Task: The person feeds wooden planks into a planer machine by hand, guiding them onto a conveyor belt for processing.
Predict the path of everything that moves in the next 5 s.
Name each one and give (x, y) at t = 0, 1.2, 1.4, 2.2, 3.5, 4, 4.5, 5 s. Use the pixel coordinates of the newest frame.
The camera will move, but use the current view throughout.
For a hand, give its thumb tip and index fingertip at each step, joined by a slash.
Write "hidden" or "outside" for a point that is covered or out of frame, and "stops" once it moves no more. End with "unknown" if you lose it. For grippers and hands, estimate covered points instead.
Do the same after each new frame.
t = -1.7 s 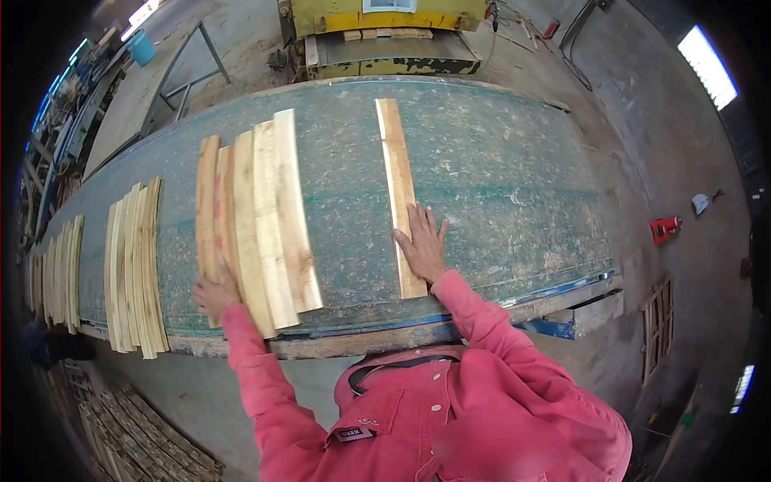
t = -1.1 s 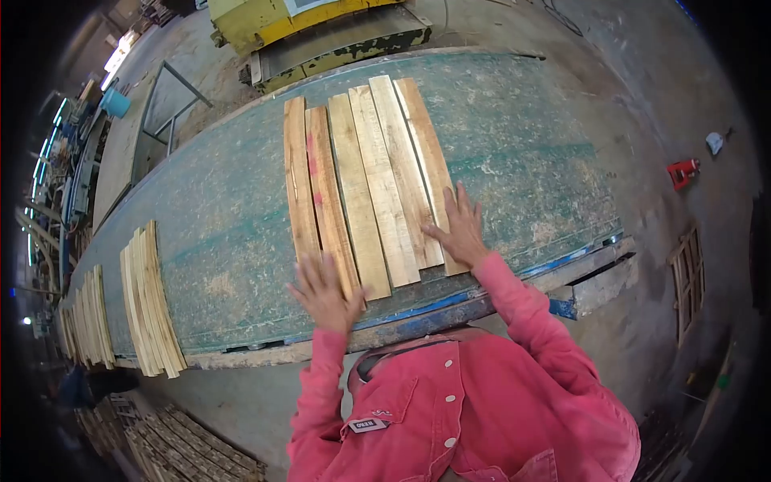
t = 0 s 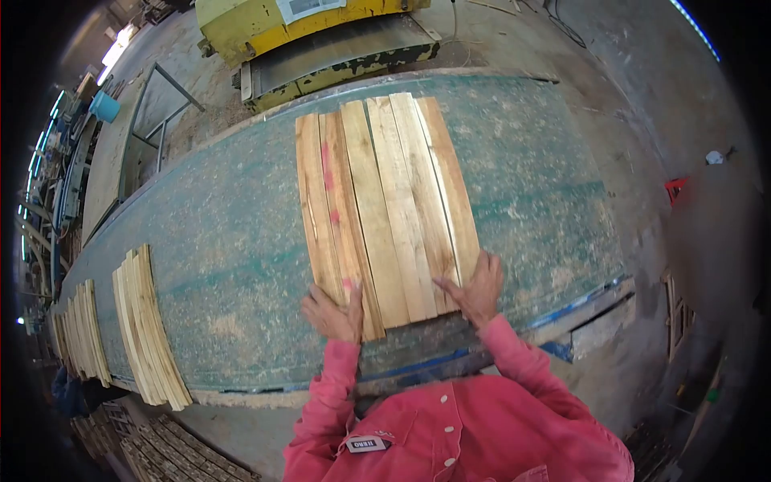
set of wooden planks with a red mark: (385, 207) (314, 50) (314, 50) (314, 50) hidden hidden hidden hidden
set of six wooden planks: (145, 328) (145, 328) (145, 328) (159, 323) (301, 270) (295, 262) (294, 242) (264, 94)
left hand: (357, 284)/(314, 283) (270, 359)/(254, 346) (259, 378)/(233, 368) (130, 350)/(125, 354) (327, 366)/(287, 332) (319, 354)/(288, 322) (280, 315)/(248, 316) (238, 128)/(220, 130)
right hand: (437, 277)/(480, 250) (383, 272)/(382, 253) (334, 315)/(327, 289) (323, 309)/(325, 280) (358, 370)/(361, 314) (353, 340)/(367, 306) (351, 301)/(381, 281) (297, 104)/(321, 86)

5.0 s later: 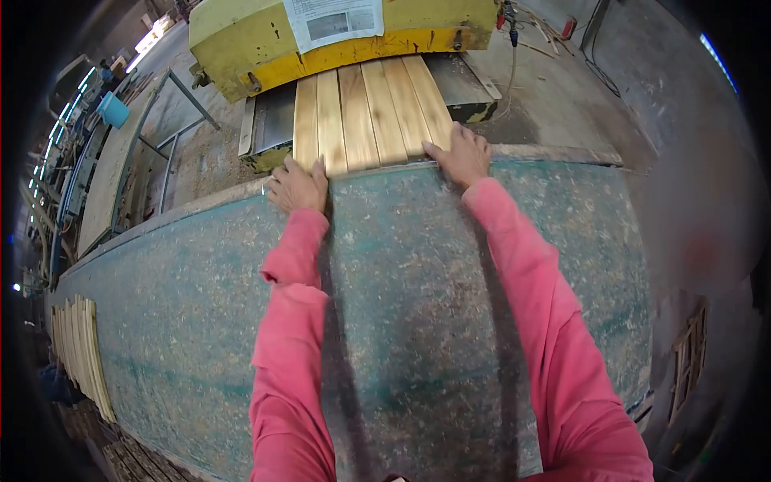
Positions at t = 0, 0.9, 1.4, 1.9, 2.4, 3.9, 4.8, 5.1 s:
set of six wooden planks: (367, 118) (232, 148) (232, 148) hidden hidden hidden hidden hidden
left hand: (322, 164)/(289, 159) outside outside outside outside unknown
right hand: (425, 151)/(456, 131) (400, 431)/(391, 406) (401, 426)/(402, 396) (403, 439)/(431, 424) outside unknown

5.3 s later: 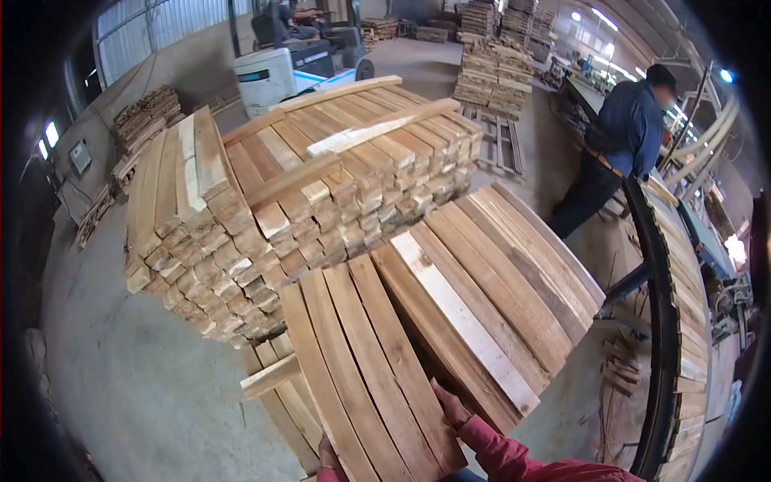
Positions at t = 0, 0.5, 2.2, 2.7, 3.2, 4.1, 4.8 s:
large stack of wooden planks: (364, 374) (365, 363) (142, 472) hidden hidden hidden hidden
right hand: (432, 378)/(417, 384) (428, 368)/(409, 375) (239, 435)/(254, 445) unknown

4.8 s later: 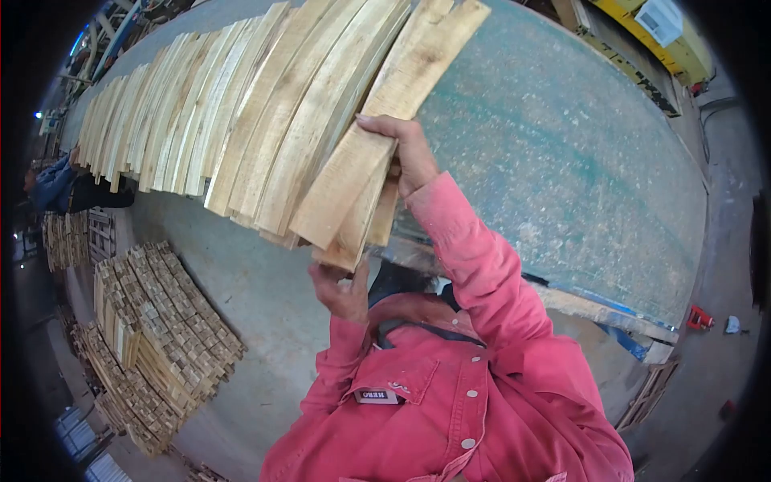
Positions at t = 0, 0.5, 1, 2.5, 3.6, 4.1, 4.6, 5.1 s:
bundle of five wooden planks: (383, 127) (567, 171) (598, 177) (637, 200) (643, 155) (616, 37) (601, 22) (601, 22)
bundle of five wooden planks: hidden hidden hidden hidden hidden hidden (396, 105) (339, 123)
left hand: (366, 257)/(330, 252) (535, 303)/(519, 248) (574, 239)/(556, 243) (563, 198)/(550, 182) (621, 242)/(605, 183) (609, 63)/(603, 51) (457, 248)/(446, 237) (334, 235)/(290, 251)
right hand: (367, 124)/(369, 129) (598, 190)/(562, 158) (622, 200)/(613, 201) (658, 230)/(663, 220) (637, 231)/(654, 225) (635, 80)/(642, 78) (630, 188)/(627, 179) (470, 114)/(440, 122)

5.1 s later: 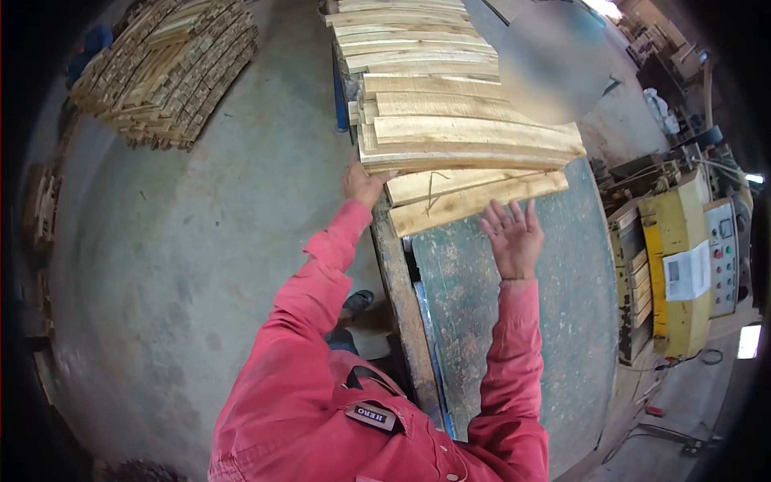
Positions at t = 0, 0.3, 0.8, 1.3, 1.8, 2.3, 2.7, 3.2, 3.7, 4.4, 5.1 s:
bundle of five wooden planks: (470, 142) (471, 154) (539, 292) (546, 341) (546, 354) (547, 349) (545, 327) (575, 311) (636, 251) stops
bundle of five wooden planks: hidden hidden hidden hidden hidden hidden hidden hidden hidden (467, 144) (533, 187)
left hand: (394, 172)/(363, 146) (397, 185)/(361, 156) (444, 331)/(458, 307) (496, 337)/(485, 327) (520, 343)/(539, 314) (513, 322)/(525, 284) (515, 310)/(524, 284) (516, 324)/(530, 279) (601, 246)/(606, 235) (384, 180)/(359, 152) (405, 243)/(422, 230)
right hand: (534, 202)/(510, 201) (508, 146)/(475, 168) (551, 314)/(539, 284) (566, 359)/(554, 347) (558, 389)/(556, 393) (536, 427)/(547, 435) (548, 371)/(549, 377) (530, 357)/(550, 376) (626, 318)/(622, 323) (538, 182)/(515, 182) (533, 269)/(523, 234)

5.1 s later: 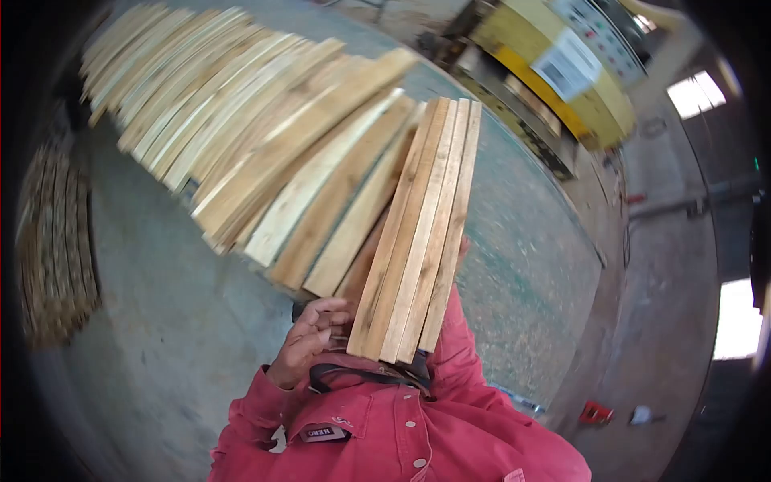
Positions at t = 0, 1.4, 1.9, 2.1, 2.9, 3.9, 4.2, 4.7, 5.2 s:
large stack of wooden planks: (295, 139) (295, 139) (295, 139) (295, 139) (295, 139) (311, 156) (332, 182) (474, 255) (496, 267)
bundle of five wooden planks: (419, 229) (509, 278) (493, 268) (494, 256) (523, 109) (510, 79) (510, 79) (510, 79) hidden
left hand: (336, 334)/(338, 298) (491, 310)/(480, 280) (449, 282)/(439, 263) (449, 284)/(441, 253) (507, 121)/(505, 101) (254, 252)/(220, 232) (235, 260)/(215, 227) (407, 344)/(405, 301) (443, 304)/(428, 277)
right hand: (461, 240)/(427, 208) (547, 325)/(562, 313) (519, 300)/(530, 298) (502, 302)/(527, 293) (532, 143)/(555, 139) (353, 148)/(337, 160) (345, 136)/(329, 136) (512, 273)/(487, 245) (526, 287)/(517, 283)

